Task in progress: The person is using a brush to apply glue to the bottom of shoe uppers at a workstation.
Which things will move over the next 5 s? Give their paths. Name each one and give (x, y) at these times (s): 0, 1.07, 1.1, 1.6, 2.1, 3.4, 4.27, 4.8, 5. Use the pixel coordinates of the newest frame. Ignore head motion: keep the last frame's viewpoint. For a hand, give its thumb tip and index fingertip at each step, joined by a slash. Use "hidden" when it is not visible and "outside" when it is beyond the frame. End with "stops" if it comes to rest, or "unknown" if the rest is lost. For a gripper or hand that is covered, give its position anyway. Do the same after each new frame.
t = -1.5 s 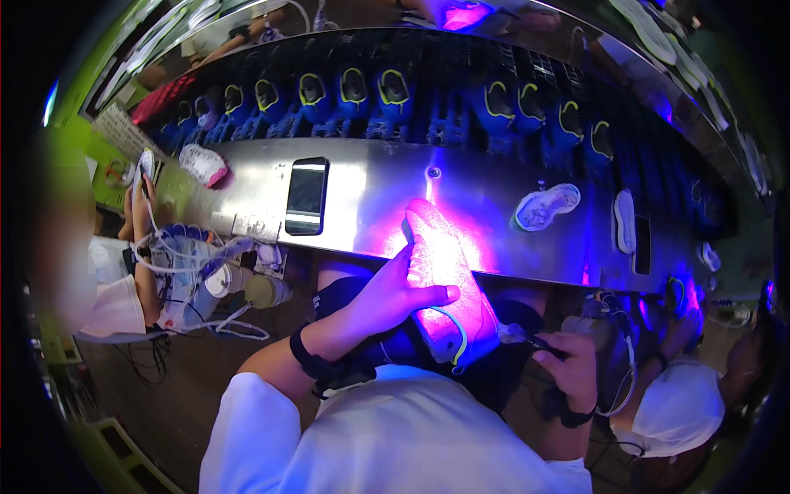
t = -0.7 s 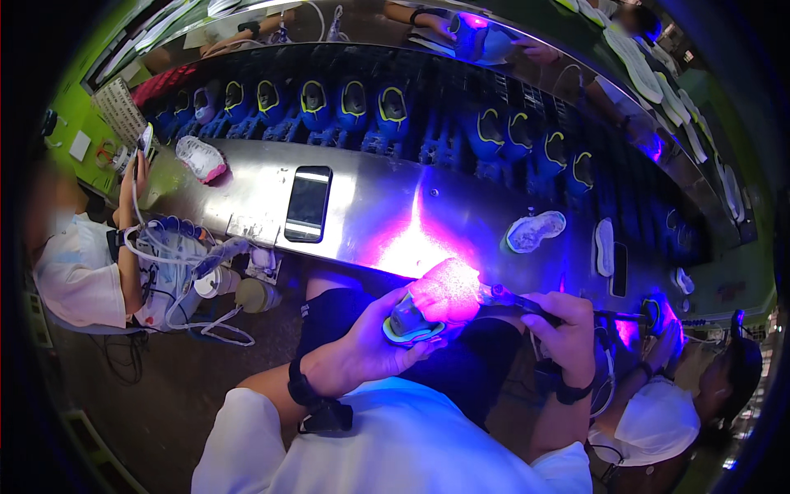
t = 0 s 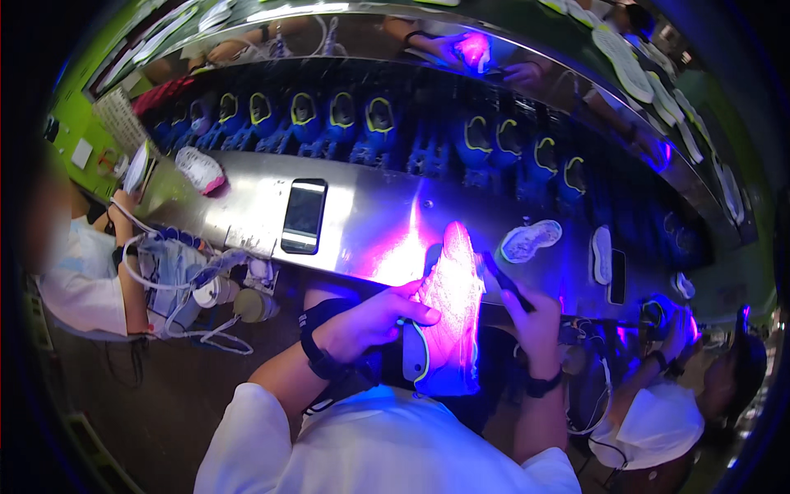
black glue brush with hose: (506, 283) (544, 289) (545, 288) (539, 297) (537, 290) (538, 316) (473, 314) (475, 338) (471, 323)
blue shoe upper with yellow trim: (449, 311) (426, 165) (428, 160) (389, 118) stops
blue shoe upper with yellow trim: (475, 140) (475, 140) (475, 140) (475, 140) (469, 124) (434, 130) stops
blue shoe upper with yellow trim: (507, 142) (507, 142) (507, 142) (507, 142) (507, 142) (448, 287) (420, 310) (423, 307) (425, 305)
left hand: (438, 316)/(457, 288) (435, 145)/(410, 129) (437, 133)/(411, 120) (461, 129)/(450, 101) (468, 163)/(461, 111) (446, 300)/(474, 271) (415, 358)/(426, 336) (418, 355)/(436, 330) (420, 352)/(438, 325)
right hand: (502, 299)/(509, 280) (532, 322)/(538, 297) (535, 322)/(540, 297) (530, 325)/(539, 301) (529, 315)/(537, 290) (531, 336)/(538, 315) (470, 328)/(473, 309) (474, 355)/(475, 336) (472, 338)/(472, 318)

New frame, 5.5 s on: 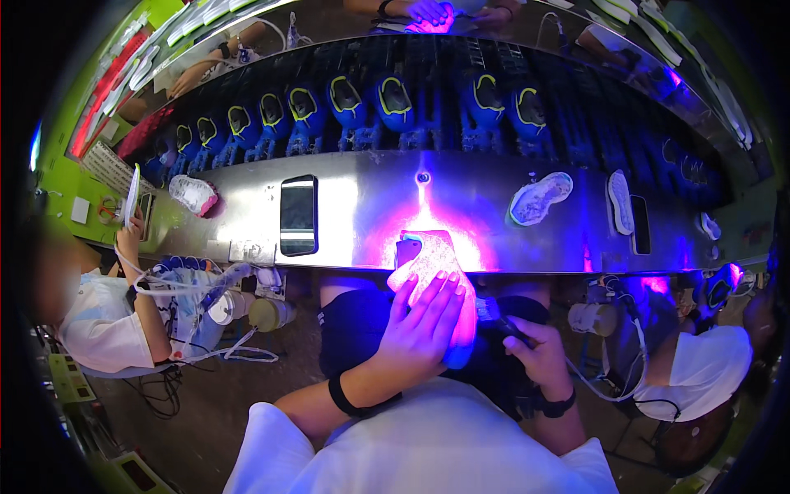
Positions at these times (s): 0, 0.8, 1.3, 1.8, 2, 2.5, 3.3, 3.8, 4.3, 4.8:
black glue brush with hose: (506, 325) (543, 317) (546, 271) (515, 255) (507, 264) (506, 278) (525, 337) (532, 339) (530, 324) (514, 285)
blue shoe upper with yellow trim: (438, 294) (468, 262) (456, 237) (438, 268) (439, 290) (447, 301) (447, 291) (435, 297) (437, 313) (436, 298)
left hand: (449, 339)/(459, 293) (500, 291)/(490, 235) (487, 268)/(469, 190) (440, 313)/(427, 229) (442, 337)/(437, 253) (450, 339)/(440, 269) (446, 308)/(423, 261) (430, 295)/(428, 261) (401, 291)/(429, 304) (404, 285)/(462, 306)
right hand: (503, 341)/(499, 317) (533, 335)/(540, 309) (538, 290)/(544, 265) (517, 280)/(517, 251) (510, 289)/(508, 256) (512, 300)/(512, 273) (520, 358)/(515, 334) (533, 360)/(529, 334) (539, 351)/(536, 319) (533, 309)/(521, 278)

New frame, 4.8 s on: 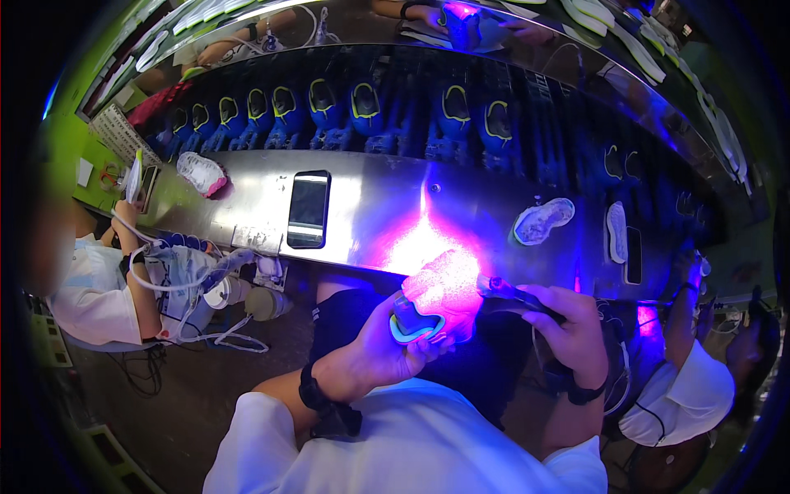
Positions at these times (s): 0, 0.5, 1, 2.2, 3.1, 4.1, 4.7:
black glue brush with hose: (516, 295) (512, 299) (503, 289) (557, 301) (499, 289) (473, 294) (482, 319)
blue shoe upper with yellow trim: (438, 300) (436, 318) (433, 226) (341, 98) stops
blue shoe upper with yellow trim: (496, 126) (496, 126) (496, 126) (478, 149) (414, 294) (414, 301) (424, 297)
left hand: (409, 284)/(463, 310) (429, 293)/(458, 296) (427, 252)/(417, 193) (486, 142)/(471, 113) (440, 341)/(425, 284) (413, 350)/(424, 321) (429, 343)/(438, 304)
right hand: (530, 319)/(523, 289) (507, 318)/(511, 291) (509, 316)/(512, 287) (548, 324)/(553, 309) (503, 309)/(506, 292) (474, 315)/(475, 300) (483, 338)/(483, 321)

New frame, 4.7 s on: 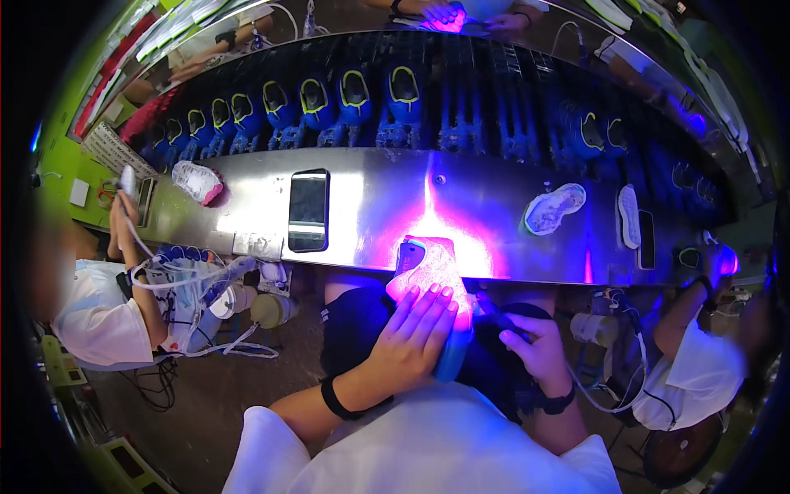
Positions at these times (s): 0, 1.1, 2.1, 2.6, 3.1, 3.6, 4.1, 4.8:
black glue brush with hose: (497, 315) (541, 326) (534, 266) (536, 285) (524, 320) (537, 338) (549, 338) (539, 295)
blue shoe upper with yellow trim: (436, 300) (481, 267) (459, 280) (467, 315) (471, 312) (470, 296) (453, 318) (455, 312)
left hand: (443, 345)/(451, 305) (504, 294)/(492, 237) (451, 325)/(453, 244) (463, 360)/(473, 284) (464, 329)/(463, 286) (467, 311)/(435, 261) (442, 299)/(443, 276) (430, 294)/(472, 313)
right hand: (499, 335)/(498, 316) (531, 346)/(538, 327) (534, 290)/(536, 263) (537, 308)/(537, 275) (521, 338)/(522, 314) (540, 357)/(539, 336) (548, 358)/(552, 333) (547, 314)/(545, 289)

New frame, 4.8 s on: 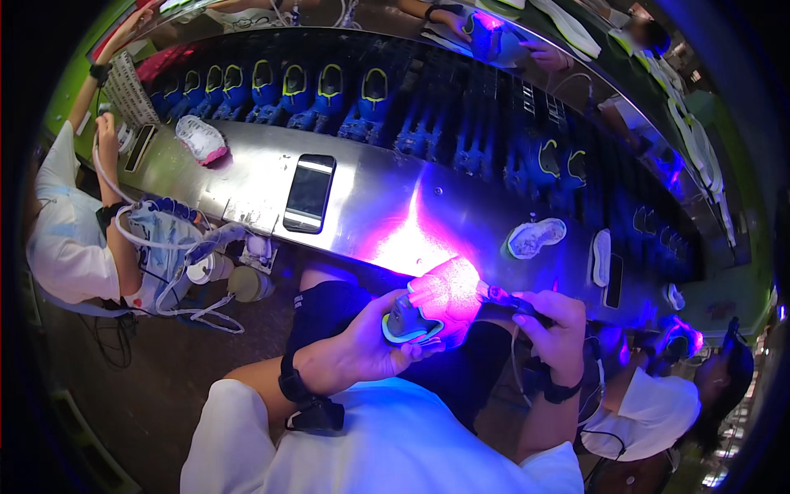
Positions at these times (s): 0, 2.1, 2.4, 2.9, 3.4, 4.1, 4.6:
black glue brush with hose: (512, 303) (468, 300) (508, 305) (539, 299) (544, 289) (529, 280) (527, 301)
blue shoe upper with yellow trim: (434, 305) (450, 242) (473, 228) (413, 114) (359, 85) stops
blue shoe upper with yellow trim: (547, 164) (547, 164) (547, 164) (547, 164) (540, 130) (445, 113) (410, 105)
blue shoe upper with yellow trim: (574, 170) (574, 170) (574, 170) (574, 170) (574, 170) (574, 170) (563, 140)
left hand: (409, 286)/(447, 310) (413, 239)/(433, 222) (448, 233)/(448, 196) (418, 103)/(403, 92) (521, 166)/(533, 119) (447, 129)/(445, 86) (532, 179)/(541, 134)
right hand: (517, 321)/(518, 297) (473, 327)/(481, 298) (500, 324)/(505, 300) (532, 320)/(531, 312) (533, 312)/(538, 297) (521, 301)/(525, 285) (521, 316)/(525, 304)

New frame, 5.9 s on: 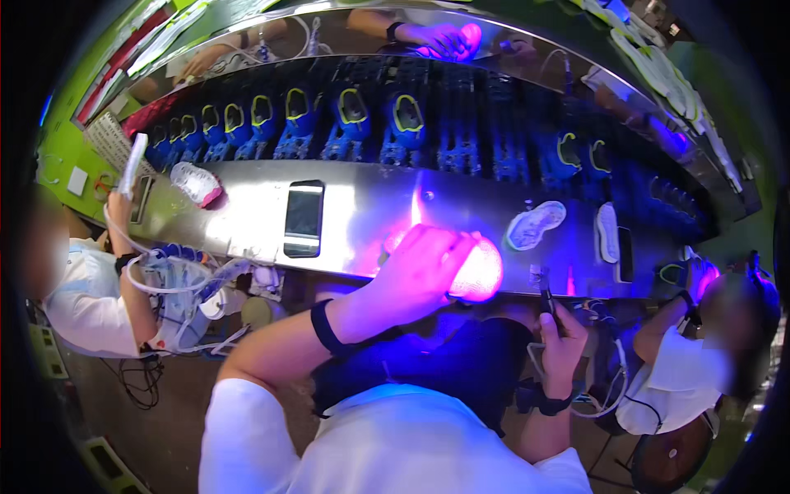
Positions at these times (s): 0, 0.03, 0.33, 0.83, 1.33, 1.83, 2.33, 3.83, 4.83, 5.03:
black glue brush with hose: (547, 298) (542, 295) (490, 280) (478, 286) (477, 294) (494, 325) (515, 339) (521, 264) (524, 308) (519, 309)
blue shoe upper with yellow trim: (451, 266) (441, 261) (419, 292) (420, 291) (418, 294) (435, 291) (468, 286) (458, 262) (491, 297) (491, 293)
left hand: (456, 289)/(469, 246) (457, 285)/(462, 232) (439, 348)/(433, 305) (420, 345)/(432, 317) (417, 345)/(432, 315) (438, 336)/(448, 299) (467, 328)/(477, 280) (453, 315)/(449, 233) (475, 306)/(440, 268) (471, 302)/(441, 268)
right hand: (540, 317)/(544, 300) (537, 315)/(540, 299) (498, 300)/(499, 284) (485, 305)/(486, 292) (482, 310)/(481, 298) (496, 337)/(493, 320) (512, 353)/(508, 338) (527, 283)/(527, 262) (522, 323)/(524, 303) (521, 324)/(522, 302)

